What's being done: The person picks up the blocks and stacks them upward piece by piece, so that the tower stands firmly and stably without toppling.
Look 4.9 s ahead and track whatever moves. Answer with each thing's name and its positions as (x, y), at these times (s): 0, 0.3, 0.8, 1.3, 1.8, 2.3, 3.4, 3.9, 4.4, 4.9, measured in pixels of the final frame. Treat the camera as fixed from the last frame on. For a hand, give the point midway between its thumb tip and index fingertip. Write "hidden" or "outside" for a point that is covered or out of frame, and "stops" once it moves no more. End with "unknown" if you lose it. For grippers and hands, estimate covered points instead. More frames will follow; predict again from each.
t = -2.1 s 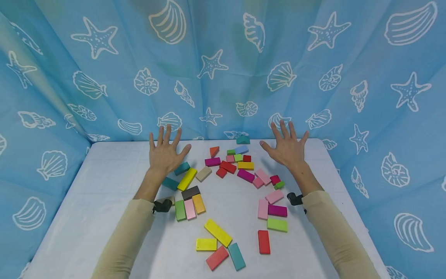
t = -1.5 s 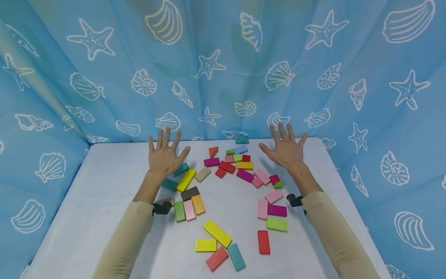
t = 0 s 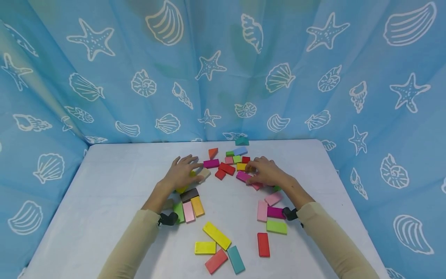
tan wooden block: (204, 174) (204, 175) (207, 172) (214, 180) (223, 193) stops
magenta block: (244, 177) (243, 178) (241, 175) (239, 184) (233, 193) stops
left hand: (208, 171) (209, 174) (211, 173) (221, 177) (228, 188) (227, 188) (228, 189) (209, 189) (208, 204) (211, 211)
right hand: (248, 177) (247, 178) (243, 176) (240, 179) (235, 186) (234, 187) (234, 188) (254, 171) (262, 175) (258, 174)

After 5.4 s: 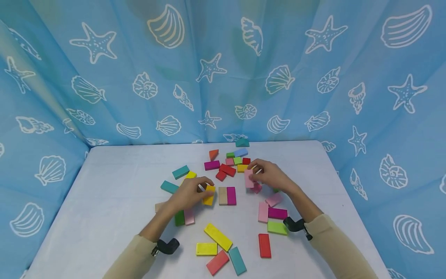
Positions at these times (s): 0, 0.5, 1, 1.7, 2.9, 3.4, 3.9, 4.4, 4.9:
pink block: (249, 179) (240, 192) (240, 194) (239, 196) stops
golden yellow block: (242, 168) (242, 168) (242, 168) (242, 168) (242, 168) (245, 168) (245, 169) (229, 180) (220, 184)
right hand: (251, 173) (241, 185) (240, 187) (240, 189) (240, 190) (251, 169) (252, 170) (236, 181) (228, 183)

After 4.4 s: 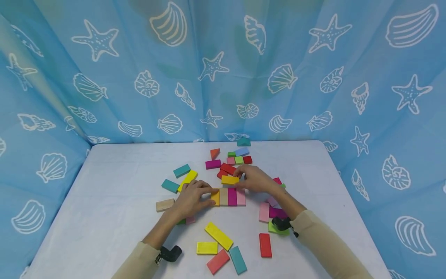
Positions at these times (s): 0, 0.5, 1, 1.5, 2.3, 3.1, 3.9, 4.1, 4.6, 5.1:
golden yellow block: (230, 180) (222, 183) stops
red block: (229, 168) (229, 168) (229, 168) (229, 168) (229, 169) (237, 170) (237, 183) stops
right hand: (237, 180) (229, 182) (228, 181) (228, 182) (236, 173) (243, 172) (242, 180) stops

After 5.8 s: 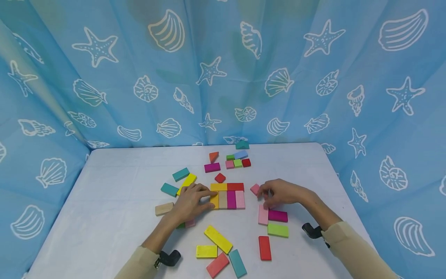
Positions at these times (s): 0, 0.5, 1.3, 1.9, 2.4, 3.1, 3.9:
pink block: (263, 215) (264, 215) (261, 214) (232, 216) (225, 216) (220, 214) (220, 213)
right hand: (262, 201) (264, 210) (262, 212) (236, 211) (229, 213) (229, 209) (278, 200)

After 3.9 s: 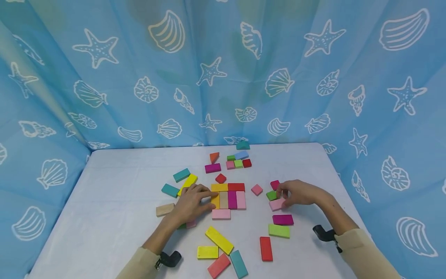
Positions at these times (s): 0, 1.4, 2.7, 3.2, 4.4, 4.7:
pink block: (278, 205) (241, 215) stops
teal block: (182, 175) (182, 175) (182, 175) (182, 175) (191, 171) (215, 194)
left hand: (221, 197) (220, 197) (220, 197) (220, 196) (200, 167) (220, 185)
right hand: (279, 201) (248, 215) (240, 197) (240, 198) (245, 200) (245, 200)

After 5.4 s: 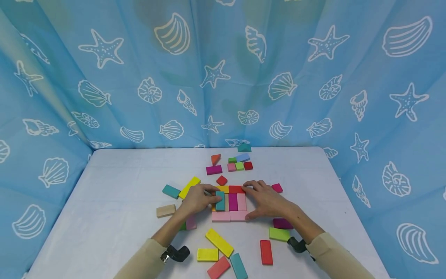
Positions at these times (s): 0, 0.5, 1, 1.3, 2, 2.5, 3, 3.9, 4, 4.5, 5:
teal block: (171, 191) (171, 191) (172, 191) (172, 191) (204, 185) (239, 200) stops
left hand: (225, 192) (225, 193) (197, 185) (181, 190) (212, 180) (242, 191) (243, 193) (237, 188) (231, 189) (227, 195) (228, 196)

